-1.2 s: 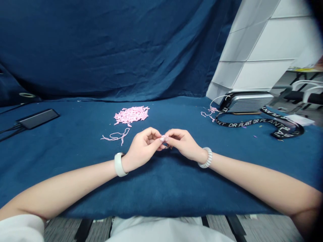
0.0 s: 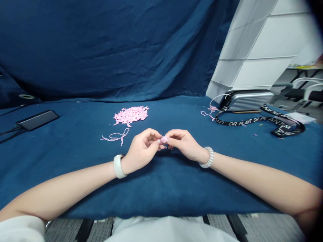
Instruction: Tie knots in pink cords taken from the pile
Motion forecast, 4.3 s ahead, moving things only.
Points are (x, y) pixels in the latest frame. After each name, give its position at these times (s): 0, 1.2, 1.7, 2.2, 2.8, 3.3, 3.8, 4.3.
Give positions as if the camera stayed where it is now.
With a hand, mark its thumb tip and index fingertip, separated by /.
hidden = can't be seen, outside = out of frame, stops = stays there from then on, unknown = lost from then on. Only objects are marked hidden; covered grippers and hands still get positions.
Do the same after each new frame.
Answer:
knotted pink cord: (164, 139) (164, 139) (163, 138) (163, 142) (162, 141) (162, 141) (151, 116) hidden
left hand: (163, 140)/(161, 139) (164, 140)/(161, 143) (160, 138)/(157, 141) (162, 141)/(160, 144) (162, 138)/(160, 146) (162, 138)/(160, 144) (147, 115)/(146, 120) (113, 92)/(119, 97)

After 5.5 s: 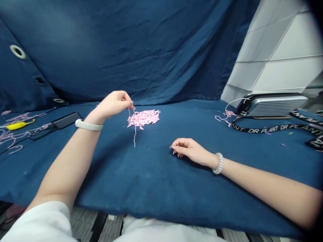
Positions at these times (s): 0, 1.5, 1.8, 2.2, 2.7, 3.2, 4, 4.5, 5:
pink cord: (135, 124) (164, 131) (180, 138) (184, 142) (182, 142) (177, 146) (174, 127) (169, 128) (183, 127)
pink cord: (130, 114) (135, 136) (113, 136) (126, 130) (126, 139) stops
left hand: (134, 104)/(132, 106) (140, 129)/(133, 134) (122, 125)/(115, 131) (141, 109)/(137, 115) (175, 141)/(175, 125) (177, 137)/(173, 141) (167, 120)/(164, 127) (147, 95)/(153, 103) (167, 122)/(168, 123)
right hand: (173, 147)/(172, 150) (187, 132)/(187, 137) (188, 132)/(188, 137) (184, 130)/(184, 136) (181, 134)/(177, 137) (185, 129)/(182, 136) (183, 134)/(181, 138) (183, 139)/(182, 142) (206, 113)/(207, 123)

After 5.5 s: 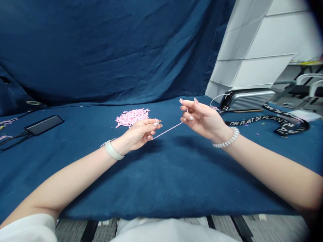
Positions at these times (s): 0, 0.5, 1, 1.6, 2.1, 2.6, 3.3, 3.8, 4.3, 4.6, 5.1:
pink cord: (169, 130) (174, 136) (164, 148) (164, 148) (164, 149) (164, 148) (163, 147) (162, 143) (163, 139) (161, 137) (162, 143)
left hand: (159, 125)/(161, 121) (165, 133)/(163, 136) (165, 137)/(165, 139) (167, 140)/(166, 139) (169, 143)/(167, 142) (167, 141)/(164, 144) (165, 138)/(162, 141) (163, 137)/(162, 141) (161, 133)/(161, 138) (156, 125)/(155, 130) (162, 134)/(161, 138)
right hand: (190, 103)/(180, 104) (187, 108)/(185, 97) (167, 131)/(170, 135) (165, 138)/(170, 142) (163, 141)/(171, 143) (163, 138)/(166, 137) (165, 141)/(165, 146) (162, 145)/(164, 151) (164, 144)/(165, 151) (165, 146)/(166, 152) (162, 153)/(165, 157)

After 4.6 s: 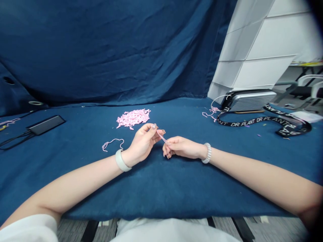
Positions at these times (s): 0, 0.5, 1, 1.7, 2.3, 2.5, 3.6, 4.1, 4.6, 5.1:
pink cord: (162, 137) (163, 144) (164, 141) (164, 139) (165, 141) (165, 147) (165, 144) (166, 148) (168, 151) (169, 151)
left hand: (157, 126)/(156, 130) (163, 135)/(162, 138) (164, 139)/(163, 142) (162, 139)/(160, 143) (165, 138)/(163, 142) (165, 138)/(163, 142) (167, 139)/(165, 141) (169, 142)/(162, 141) (172, 148)/(164, 143) (173, 148)/(165, 144)
right hand: (166, 147)/(167, 153) (163, 153)/(165, 157) (172, 144)/(164, 138) (171, 142)/(161, 129) (169, 145)/(167, 144) (168, 148)/(168, 147) (167, 138)/(170, 141) (164, 141)/(168, 145) (164, 140)/(170, 148) (164, 145)/(170, 151)

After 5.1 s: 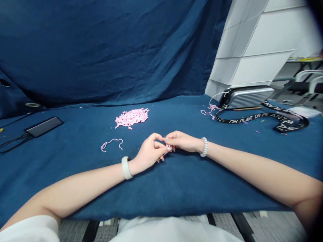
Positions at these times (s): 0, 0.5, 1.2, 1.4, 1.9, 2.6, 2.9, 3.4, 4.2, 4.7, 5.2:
pink cord: (167, 149) (168, 148) (168, 147) (168, 147) (168, 148) (166, 148) (165, 142) stops
left hand: (172, 147)/(164, 142) (171, 147)/(160, 141) (171, 146)/(162, 143) (171, 146)/(162, 143) (172, 147)/(162, 145) (170, 144)/(166, 146) (167, 139)/(165, 145) (166, 139)/(164, 144) (169, 142)/(168, 147) (168, 141)/(167, 147) (169, 142)/(166, 149)
right hand: (162, 143)/(169, 149) (162, 142)/(169, 148) (163, 141)/(169, 146) (163, 141)/(169, 146) (163, 142)/(170, 148) (164, 139)/(168, 144) (164, 134)/(168, 144) (164, 139)/(167, 142) (165, 138)/(166, 140) (165, 133)/(169, 142) (164, 137)/(170, 146)

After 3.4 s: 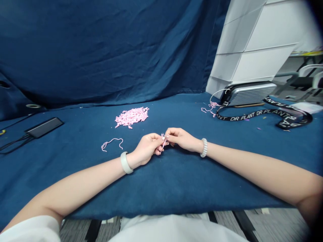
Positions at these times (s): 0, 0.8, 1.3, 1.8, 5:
left hand: (166, 137)/(164, 142) (169, 140)/(168, 146) stops

